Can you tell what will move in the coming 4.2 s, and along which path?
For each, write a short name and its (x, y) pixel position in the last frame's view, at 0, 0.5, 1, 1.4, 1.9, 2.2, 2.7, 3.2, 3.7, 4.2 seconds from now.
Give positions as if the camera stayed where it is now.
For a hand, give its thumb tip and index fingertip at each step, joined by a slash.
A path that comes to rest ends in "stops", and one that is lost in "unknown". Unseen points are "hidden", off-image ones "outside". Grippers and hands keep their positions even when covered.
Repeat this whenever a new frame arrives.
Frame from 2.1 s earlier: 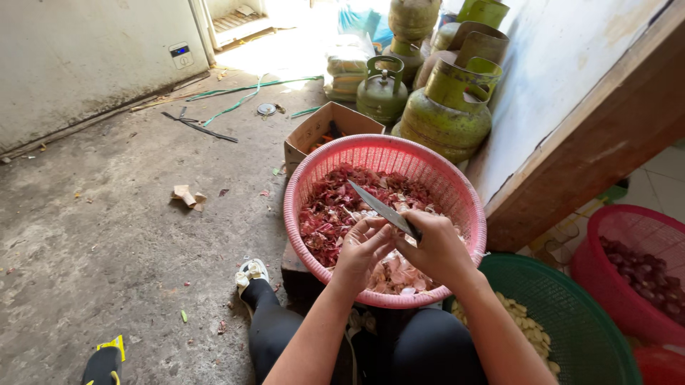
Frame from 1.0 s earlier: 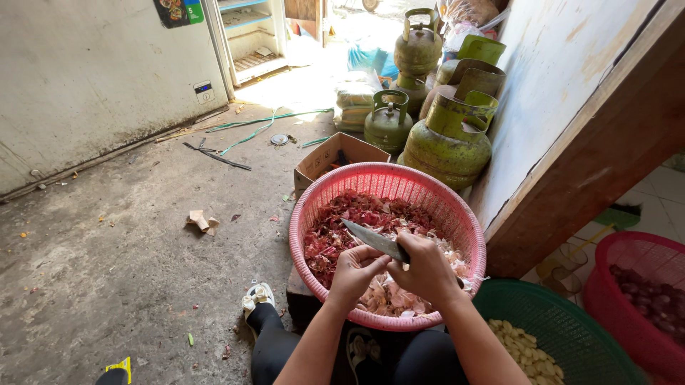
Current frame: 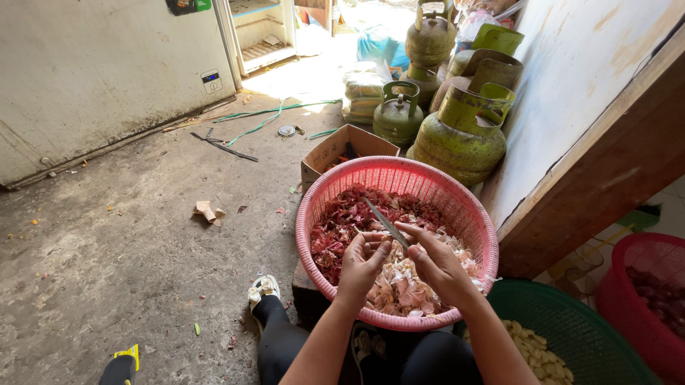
kitchen knife with dark handle: (392, 230) (384, 242) (384, 234) (403, 246) (390, 236) (383, 230) (389, 234) (409, 241) (431, 249) (443, 236)
garlic clove: (386, 241) (389, 243) (392, 246) (392, 247) (391, 249) (394, 245) (399, 237) (399, 239) (395, 242) (404, 250)
left hand: (388, 244)/(385, 240) (388, 244)/(390, 246) (391, 247)/(392, 249) (383, 243)/(392, 241) (393, 257)/(391, 238) (385, 248)/(383, 231) (394, 245)/(391, 235) (389, 245)/(389, 228) (392, 244)/(395, 234) (399, 247)/(401, 246)
right hand: (406, 250)/(397, 225) (398, 258)/(394, 235) (400, 253)/(398, 251) (415, 251)/(407, 255) (440, 229)/(430, 226) (409, 256)/(402, 228) (402, 255)/(396, 242) (427, 249)/(410, 238) (436, 246)/(418, 234) (430, 258)/(431, 245)

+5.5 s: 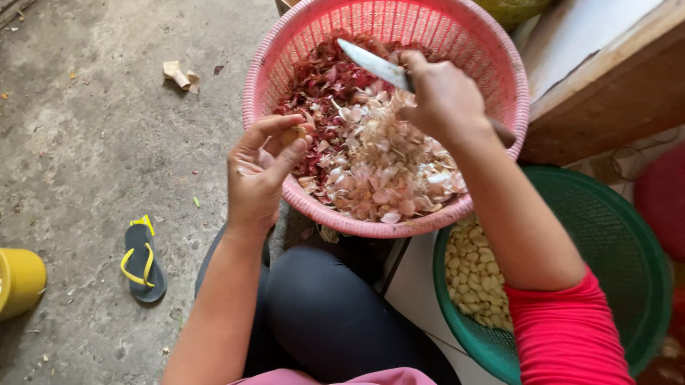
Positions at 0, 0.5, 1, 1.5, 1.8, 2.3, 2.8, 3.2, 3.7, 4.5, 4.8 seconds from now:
kitchen knife with dark handle: (398, 76) (372, 82) (357, 119) (396, 107) (367, 121) (339, 132) (345, 128) (355, 134) (350, 127) (399, 167) (347, 145)
garlic clove: (296, 134) (326, 138) (332, 131) (356, 126) (347, 130) (348, 130) (350, 130) (351, 130) (356, 132) (363, 136) (363, 138)
left hand: (302, 145)/(297, 123) (322, 142)/(315, 131) (330, 141)/(327, 132) (327, 129)/(339, 123) (346, 132)/(347, 124) (343, 129)/(347, 119) (349, 132)/(351, 130) (352, 132)/(349, 128) (353, 130)/(353, 128) (354, 140)/(359, 138) (357, 146)/(362, 138)
right hand: (408, 113)/(413, 73) (373, 131)/(373, 98) (335, 145)/(335, 134) (358, 133)/(361, 117) (347, 149)/(346, 126) (355, 159)/(349, 113) (361, 156)/(362, 131) (368, 147)/(365, 134) (363, 165)/(364, 122) (404, 184)/(392, 139) (372, 182)/(376, 125)

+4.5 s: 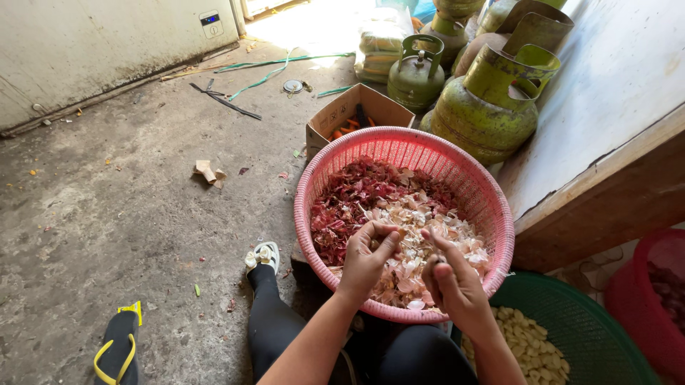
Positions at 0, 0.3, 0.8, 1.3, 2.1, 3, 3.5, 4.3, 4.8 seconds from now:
kitchen knife with dark handle: (435, 255) (397, 235) (390, 233) (410, 240) (410, 233) (406, 230) (419, 241) (421, 244) (419, 234)
right hand: (443, 265)/(426, 235) (416, 264)/(419, 224) (409, 261)/(407, 225) (417, 253)/(407, 236) (430, 259)/(418, 246) (415, 260)/(413, 226) (425, 254)/(414, 231) (427, 256)/(419, 228) (432, 251)/(416, 237)

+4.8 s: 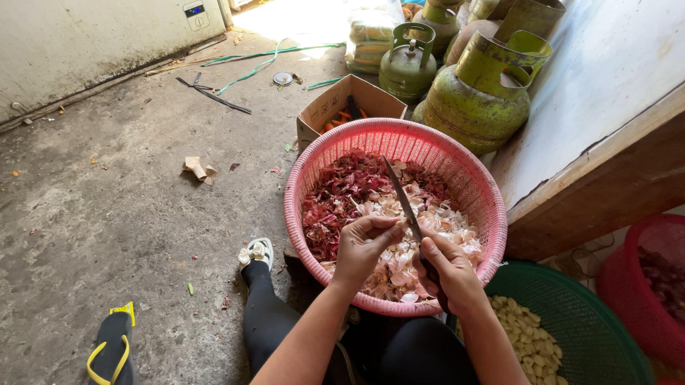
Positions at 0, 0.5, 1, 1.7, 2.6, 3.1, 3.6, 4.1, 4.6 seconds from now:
kitchen knife with dark handle: (414, 226) (435, 219) (412, 237) (397, 232) (443, 219) (446, 225) (460, 225) (511, 274) (461, 235)
garlic clove: (402, 224) (392, 223) (400, 230) hidden (405, 236) (424, 246) (440, 256) (483, 303) hidden
left hand: (396, 230)/(397, 222) (388, 220)/(394, 218) (397, 231)/(399, 228) (393, 233)/(397, 227) (401, 234)/(406, 232) (419, 244)/(423, 242) (437, 259)/(434, 259) (440, 261)/(444, 246) (423, 249)/(426, 239)
right hand: (427, 242)/(412, 228) (443, 233)/(429, 218) (421, 248)/(408, 227) (416, 257)/(407, 225) (439, 250)/(439, 244) (443, 260)/(444, 251) (439, 261)/(443, 244) (490, 276)/(492, 260) (453, 259)/(461, 229)

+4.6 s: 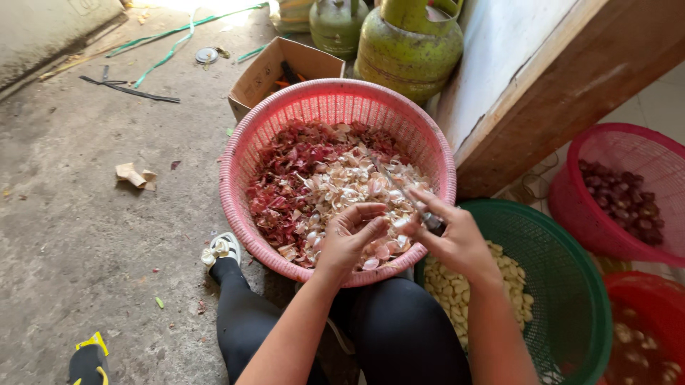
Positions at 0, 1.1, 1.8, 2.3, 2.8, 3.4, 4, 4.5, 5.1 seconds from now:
kitchen knife with dark handle: (412, 200) (385, 222) (405, 192) (384, 222) (373, 213) (380, 214) (382, 210) (387, 212) (398, 200)
left hand: (380, 221)/(382, 209) (371, 217)/(369, 211) (372, 220)/(371, 203) (369, 216)/(370, 209) (368, 214)/(375, 209) (369, 218)/(374, 213) (372, 220)/(377, 211) (363, 212)/(369, 201) (354, 211)/(355, 198)
right hand: (407, 227)/(412, 194) (392, 227)/(378, 208) (418, 212)/(403, 194) (394, 234)/(379, 206) (393, 237)/(381, 208) (398, 230)/(382, 214) (405, 227)/(386, 212) (401, 225)/(385, 205) (411, 231)/(416, 216)

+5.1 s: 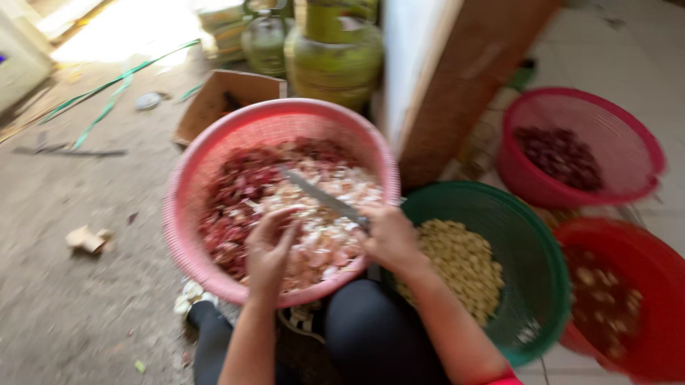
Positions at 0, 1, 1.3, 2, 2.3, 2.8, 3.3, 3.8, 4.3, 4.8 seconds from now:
kitchen knife with dark handle: (334, 203) (589, 259) (620, 269) (608, 274) (606, 289) (574, 295) (561, 294) (569, 292) (581, 281) (577, 273)
left hand: (297, 223)/(296, 211) (489, 253)/(495, 240) (502, 253)/(508, 243) (485, 261)/(490, 254) (486, 263)/(492, 256) (486, 263)/(491, 258) (470, 255)/(474, 251) (466, 256)/(471, 249) (463, 255)/(472, 248) (467, 251)/(478, 240)
right hand: (352, 230)/(355, 214) (571, 255)/(570, 246) (600, 290)/(610, 292) (569, 294)/(585, 306) (576, 296)/(588, 299) (564, 310)/(565, 300) (555, 309)/(570, 289) (558, 310)/(574, 301) (569, 309)/(597, 291) (554, 300)/(577, 288)

